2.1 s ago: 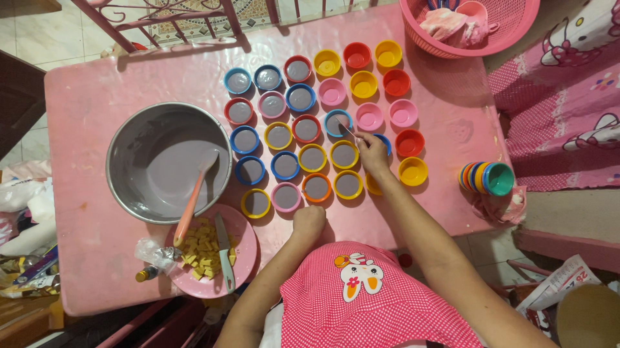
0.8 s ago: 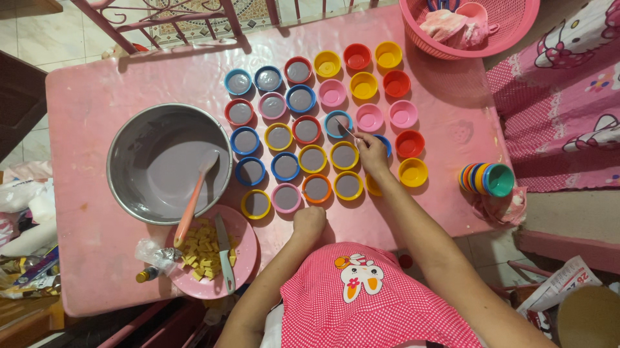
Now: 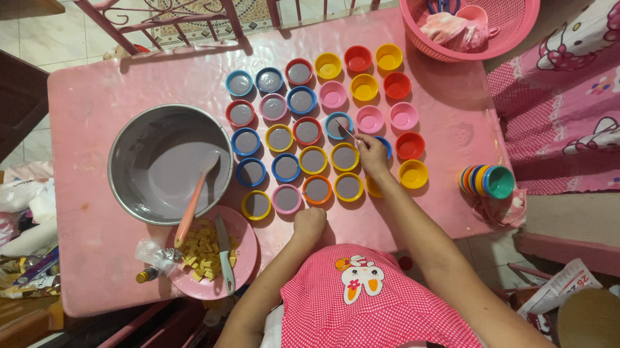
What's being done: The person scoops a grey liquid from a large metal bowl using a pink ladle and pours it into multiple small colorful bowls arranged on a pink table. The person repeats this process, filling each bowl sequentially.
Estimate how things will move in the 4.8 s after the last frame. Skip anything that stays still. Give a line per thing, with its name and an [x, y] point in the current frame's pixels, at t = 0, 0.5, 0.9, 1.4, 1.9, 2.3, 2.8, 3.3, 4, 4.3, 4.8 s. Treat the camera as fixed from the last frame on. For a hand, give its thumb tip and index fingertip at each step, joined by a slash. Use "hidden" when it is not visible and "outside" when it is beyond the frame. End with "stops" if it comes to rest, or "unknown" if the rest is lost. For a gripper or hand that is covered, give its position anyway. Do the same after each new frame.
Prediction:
small pink measuring scoop: [348, 130] [348, 133] [345, 132] [347, 136] [345, 135] [353, 130] [271, 155] [208, 176] [197, 197] [186, 202] [201, 147]
spatula with orange handle: [195, 197] [195, 197] [195, 197] [195, 197] [195, 197] [195, 197] [195, 197] [188, 199] [159, 205] [157, 206] [183, 197]
left hand: [318, 215]/[319, 221] [318, 216]/[319, 221] [319, 215]/[320, 221] [322, 218]/[323, 224] [322, 227]/[322, 235] [305, 227]/[304, 231] [211, 213]/[211, 209] [185, 220]/[177, 225] [149, 243]/[149, 244] [149, 248]/[145, 244] [172, 247]/[162, 236]
right hand: [357, 141]/[353, 134] [358, 143]/[354, 136] [355, 143]/[352, 135] [356, 147]/[352, 139] [354, 144]/[351, 137] [363, 141]/[359, 136] [290, 161]/[284, 156] [227, 174]/[219, 167] [203, 184]/[201, 186] [199, 191]/[194, 192] [215, 148]/[214, 140]

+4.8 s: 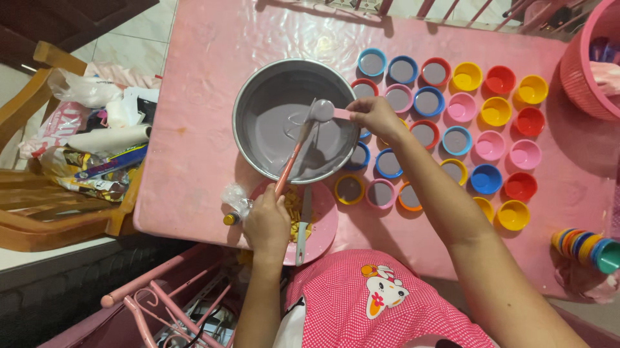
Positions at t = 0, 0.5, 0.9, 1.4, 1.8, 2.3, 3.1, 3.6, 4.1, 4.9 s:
small pink measuring scoop: [332, 112] [346, 99] [327, 110] [346, 127] [412, 125] [489, 116] [477, 108] [475, 111] [477, 112] [480, 111]
spatula with orange handle: [295, 154] [311, 158] [307, 158] [309, 155] [308, 161] [300, 160] stops
left hand: [281, 200]/[274, 186] [297, 204]/[290, 189] [298, 199]/[289, 183] [302, 193]/[292, 178] [349, 176]/[332, 151] [430, 181]/[428, 152] [436, 179]/[434, 151] [435, 186]/[433, 165] [431, 193]/[425, 182] [428, 197]/[423, 189]
right hand: [348, 118]/[346, 110] [360, 107]/[358, 99] [341, 116]/[341, 107] [360, 132]/[357, 123] [427, 134]/[425, 124] [502, 128]/[502, 120] [491, 122]/[492, 116] [489, 126]/[489, 123] [483, 128]/[489, 121] [490, 123]/[484, 119]

